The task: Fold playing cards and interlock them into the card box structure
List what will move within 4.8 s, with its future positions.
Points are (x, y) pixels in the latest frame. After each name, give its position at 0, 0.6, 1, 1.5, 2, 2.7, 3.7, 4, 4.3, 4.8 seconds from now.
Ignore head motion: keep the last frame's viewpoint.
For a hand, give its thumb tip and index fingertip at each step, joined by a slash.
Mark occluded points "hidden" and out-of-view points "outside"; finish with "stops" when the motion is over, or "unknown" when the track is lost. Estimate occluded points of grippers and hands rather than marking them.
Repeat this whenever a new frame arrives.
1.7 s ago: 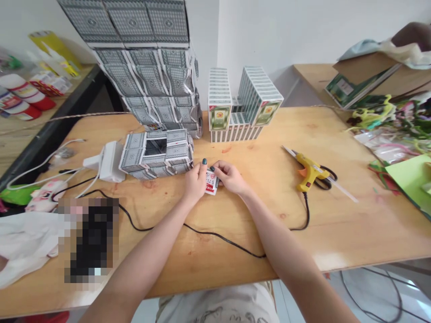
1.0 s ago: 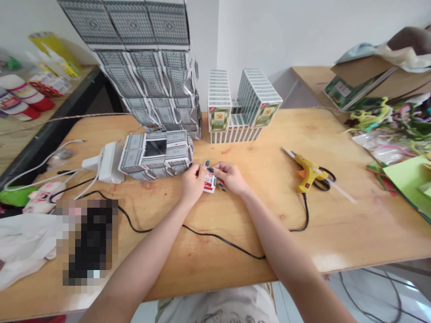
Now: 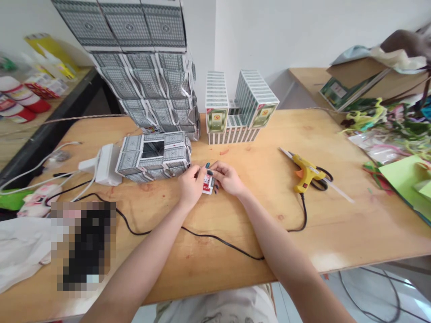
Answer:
folded playing cards: (208, 183) (208, 183) (206, 166) (207, 167) (207, 168) (208, 173) (208, 175) (208, 176) (210, 173) (205, 176)
left hand: (205, 169)/(202, 179) (205, 166)/(202, 177) (209, 168)/(207, 170) (205, 167)/(206, 173) (203, 169)/(205, 168) (200, 171)/(206, 166) (199, 171)/(205, 168) (199, 170)/(205, 169) (202, 169)/(205, 174) (197, 168)/(201, 175)
right hand: (209, 172)/(211, 174) (210, 168)/(212, 173) (216, 160)/(217, 163) (216, 162)/(218, 161) (215, 166)/(215, 162) (214, 168)/(214, 167) (212, 168)/(213, 168) (213, 169)/(215, 169) (214, 167)/(218, 169) (211, 171)/(214, 174)

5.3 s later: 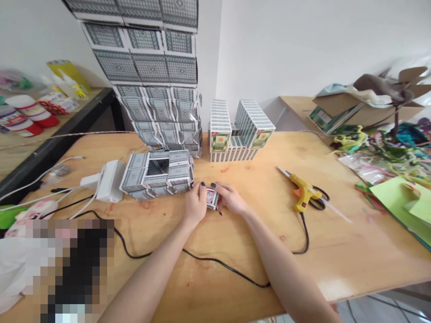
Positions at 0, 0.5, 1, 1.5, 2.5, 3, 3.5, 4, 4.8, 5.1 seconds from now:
folded playing cards: (211, 198) (212, 199) (212, 200) (209, 200) (207, 194) (209, 185) (208, 190) (215, 190) (217, 188) (216, 186)
left hand: (203, 186)/(205, 196) (211, 187)/(206, 197) (208, 186)/(206, 197) (206, 183)/(204, 198) (200, 182)/(201, 194) (205, 188)/(205, 180) (201, 187)/(207, 183) (210, 190)/(210, 176) (205, 189)/(209, 182) (203, 190)/(205, 187)
right hand: (213, 186)/(214, 193) (212, 189)/(216, 195) (211, 189)/(213, 195) (211, 190)/(212, 197) (205, 193)/(211, 195) (213, 184)/(210, 182) (215, 191)/(209, 187) (217, 188)/(211, 184) (222, 181)/(214, 184) (228, 176)/(218, 177)

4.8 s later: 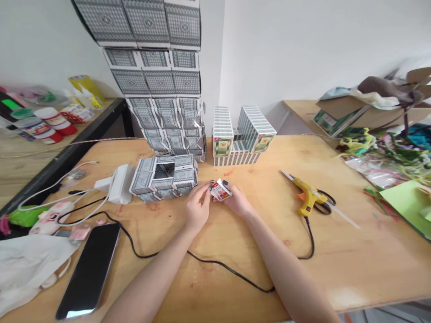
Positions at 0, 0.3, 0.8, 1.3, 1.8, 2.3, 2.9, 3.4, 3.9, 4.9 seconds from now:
folded playing cards: (220, 190) (219, 189) (217, 180) (218, 189) (218, 187) (219, 188) (218, 190) (222, 186) (220, 187) (218, 186)
left hand: (209, 192)/(212, 185) (207, 192)/(209, 190) (205, 193)/(207, 186) (219, 201)/(216, 194) (220, 199)/(218, 196) (218, 199)/(217, 198) (218, 200)/(218, 198) (219, 199)/(219, 195) (217, 190)/(215, 184) (220, 198)/(214, 180)
right hand: (225, 184)/(217, 186) (230, 179)/(221, 180) (230, 182)/(225, 172) (222, 188)/(217, 177) (223, 186)/(220, 176) (221, 188)/(218, 178) (221, 190)/(220, 184) (222, 189)/(225, 175) (217, 199)/(219, 179) (227, 185)/(222, 176)

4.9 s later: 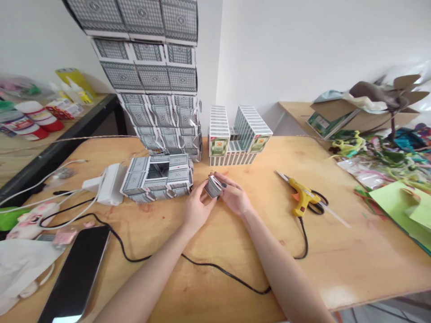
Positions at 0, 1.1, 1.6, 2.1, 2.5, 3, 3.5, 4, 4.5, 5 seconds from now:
folded playing cards: (214, 187) (211, 188) (211, 190) (214, 192) (212, 192) (213, 199) stops
left hand: (216, 198)/(210, 181) (210, 197)/(207, 181) (211, 197)/(209, 180) (214, 198)/(212, 189) (206, 194)/(207, 188) (160, 173)/(164, 170) (164, 176)/(168, 175) (163, 174)/(165, 171) (162, 177)/(164, 173) (168, 157)/(164, 154)
right hand: (223, 186)/(218, 176) (217, 186)/(211, 189) (214, 192)/(207, 187) (219, 184)/(215, 189) (229, 176)/(222, 184) (226, 181)/(222, 182) (224, 183)/(220, 184) stops

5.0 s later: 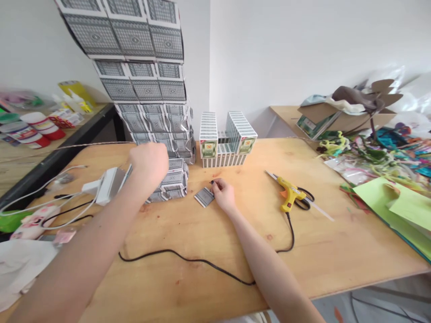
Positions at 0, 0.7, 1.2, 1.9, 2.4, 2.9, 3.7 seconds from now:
left hand: (161, 159)/(158, 158) (164, 169)/(164, 167) unknown
right hand: (214, 184)/(211, 184) (217, 178)/(219, 179) (215, 180)/(216, 180) stops

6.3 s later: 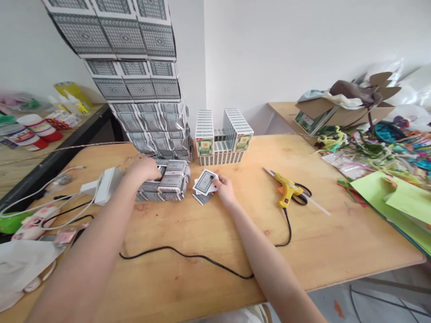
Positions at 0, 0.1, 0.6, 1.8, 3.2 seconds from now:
small woven playing-card box: (156, 179) (159, 180) (171, 190) (167, 185) (167, 185)
red diamonds number card: (201, 187) (202, 187) (209, 188) (204, 190) (214, 184)
gray-backed playing card: (205, 181) (206, 181) (213, 178) (209, 182) (214, 175)
red ace playing card: (160, 170) (161, 171) (174, 181) (170, 176) (209, 184)
left hand: (163, 176)/(158, 171) (162, 176)/(156, 174) (169, 178)/(170, 184) (166, 170)/(168, 164) (176, 183)/(173, 168)

